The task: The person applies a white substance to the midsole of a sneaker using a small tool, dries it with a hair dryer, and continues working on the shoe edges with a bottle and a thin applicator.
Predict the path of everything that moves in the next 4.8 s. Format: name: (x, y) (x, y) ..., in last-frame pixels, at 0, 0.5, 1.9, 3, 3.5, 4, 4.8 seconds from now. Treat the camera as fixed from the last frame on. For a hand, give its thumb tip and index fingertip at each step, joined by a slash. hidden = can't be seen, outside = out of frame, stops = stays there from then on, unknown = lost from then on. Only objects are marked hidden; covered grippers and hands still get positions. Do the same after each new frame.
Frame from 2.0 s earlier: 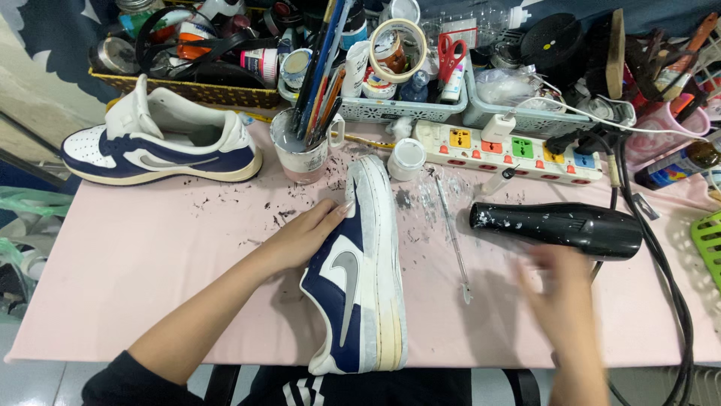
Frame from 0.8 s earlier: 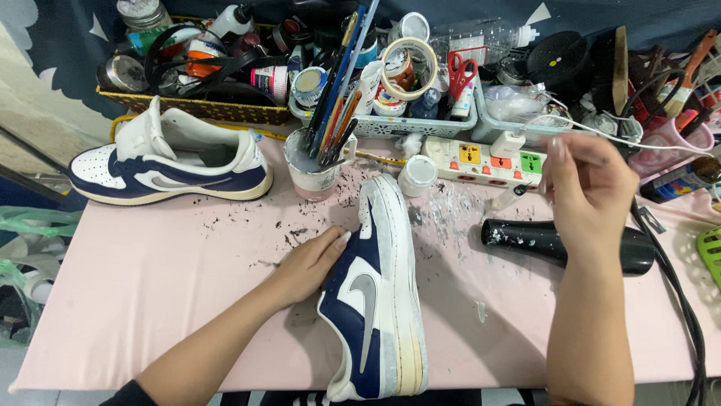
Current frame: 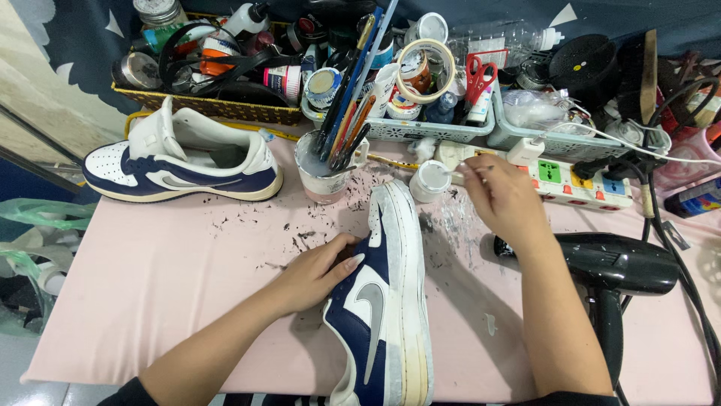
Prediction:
thin clear-handled paintbrush: (479, 170) (532, 158) (451, 219) (469, 228) (494, 176) (467, 176) (534, 223)
right hand: (463, 173)/(468, 168) (568, 132)/(555, 155) (469, 212)/(468, 213) (489, 222)/(487, 235) (498, 173)/(500, 173) (470, 177)/(476, 173) (582, 209)/(568, 215)

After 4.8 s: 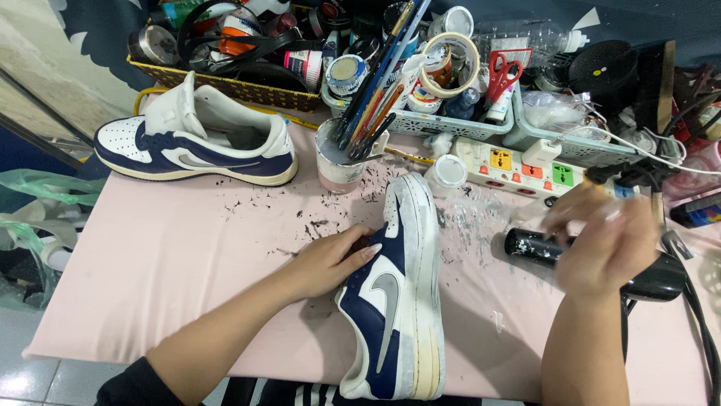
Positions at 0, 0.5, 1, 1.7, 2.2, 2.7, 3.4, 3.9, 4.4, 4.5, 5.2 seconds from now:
thin clear-handled paintbrush: (563, 220) (508, 261) (488, 236) (461, 194) (489, 264) (518, 313) (506, 272) (560, 259) (479, 183) (478, 179) (553, 267)
left hand: (373, 251)/(373, 240) (374, 251)/(373, 239) (375, 252)/(374, 238) (375, 252)/(375, 241) (377, 257)/(376, 226) (376, 267)/(377, 228) stops
right hand: (610, 208)/(593, 214) (517, 256)/(512, 259) (499, 231)/(498, 240) (468, 190)/(467, 194) (493, 249)/(492, 256) (522, 300)/(514, 293) (528, 286)/(521, 283) (579, 258)/(577, 260) (466, 185)/(475, 176) (467, 183)/(480, 176) (636, 277)/(646, 266)

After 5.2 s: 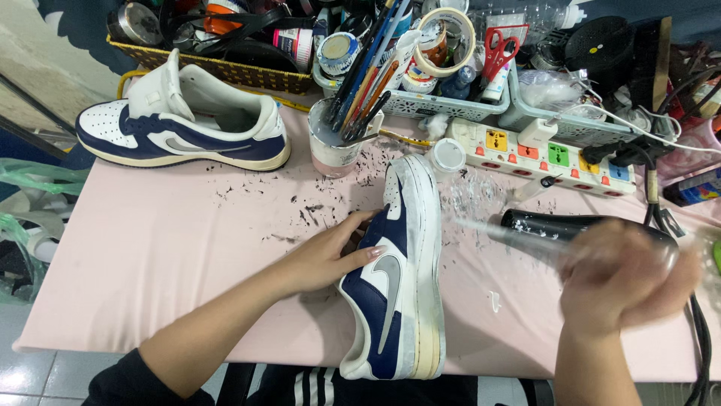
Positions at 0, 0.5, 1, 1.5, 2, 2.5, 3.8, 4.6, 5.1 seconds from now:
thin clear-handled paintbrush: (558, 250) (484, 340) (529, 327) (499, 263) (517, 246) (483, 184) (495, 225) (491, 328) (575, 215)
right hand: (642, 258)/(651, 246) (501, 344)/(504, 347) (555, 334)/(546, 327) (506, 262)/(503, 255) (543, 239)/(533, 239) (484, 170)/(491, 176) (512, 219)/(504, 223) (491, 326)/(493, 322) (585, 202)/(572, 202)

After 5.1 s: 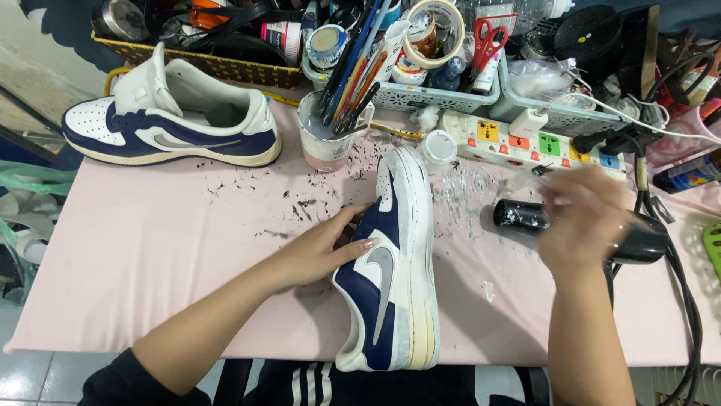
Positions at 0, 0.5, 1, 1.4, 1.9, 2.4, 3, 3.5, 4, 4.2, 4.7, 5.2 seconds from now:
thin clear-handled paintbrush: (563, 203) (467, 159) (570, 189) (519, 172) (557, 151) (529, 280) (525, 310) (506, 322) (505, 327) (532, 307) (503, 320) (518, 299)
right hand: (573, 190)/(560, 190) (461, 158)/(470, 155) (652, 162)/(624, 182) (520, 166)/(519, 171) (591, 127)/(576, 148) (606, 301)/(599, 279) (550, 314)/(543, 303) (523, 315)/(510, 313) (528, 333)/(510, 320) (560, 313)/(545, 302) (546, 336)/(527, 319) (540, 319)/(529, 301)

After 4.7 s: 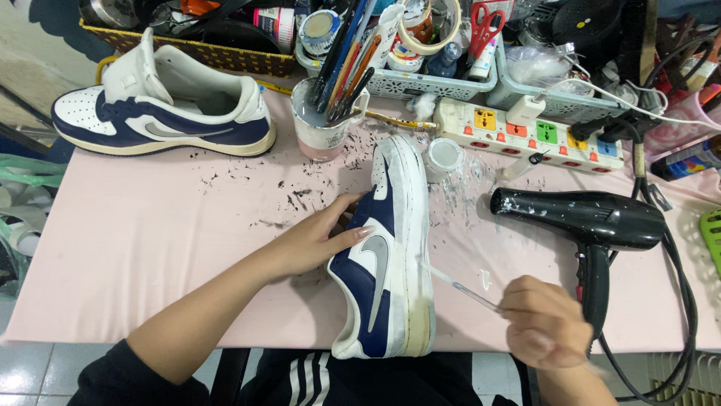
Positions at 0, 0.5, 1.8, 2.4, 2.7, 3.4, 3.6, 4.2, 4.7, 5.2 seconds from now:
thin clear-handled paintbrush: (498, 309) (514, 288) (503, 287) (490, 317) (492, 310) (494, 259) (522, 274) (505, 304) (480, 326) (493, 310)
right hand: (541, 324)/(522, 308) (534, 307)/(524, 291) (540, 314)/(537, 302) (508, 308)/(503, 310) (517, 309)/(504, 296) (524, 261)/(516, 260) (539, 274)/(532, 260) (526, 309)/(506, 294) (508, 321)/(500, 320) (513, 321)/(510, 315)

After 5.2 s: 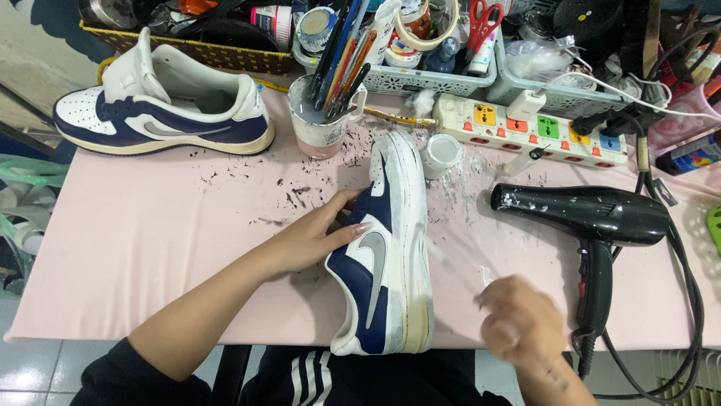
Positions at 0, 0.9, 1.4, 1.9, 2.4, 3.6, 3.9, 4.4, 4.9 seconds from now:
navy and white sneaker: (388, 247) (388, 246) (386, 247) (386, 245) (386, 245) (384, 228) (380, 207) (388, 207) (388, 204)
thin clear-handled paintbrush: (490, 304) (495, 329) (518, 306) (490, 341) (490, 339) (578, 143) (585, 163) (505, 281) (519, 222)
left hand: (364, 228)/(364, 199) (364, 229)/(363, 198) (362, 227)/(363, 198) (362, 227)/(365, 196) (361, 226)/(363, 197) (364, 213)/(365, 162) (356, 191)/(354, 158) (352, 201)/(357, 163) (352, 200)/(357, 165)
right hand: (511, 315)/(507, 309) (523, 326)/(504, 318) (537, 323)/(527, 313) (539, 345)/(520, 334) (546, 351)/(524, 342) (626, 120)/(605, 144) (652, 148)/(628, 165) (519, 287)/(516, 279) (534, 214)/(523, 221)

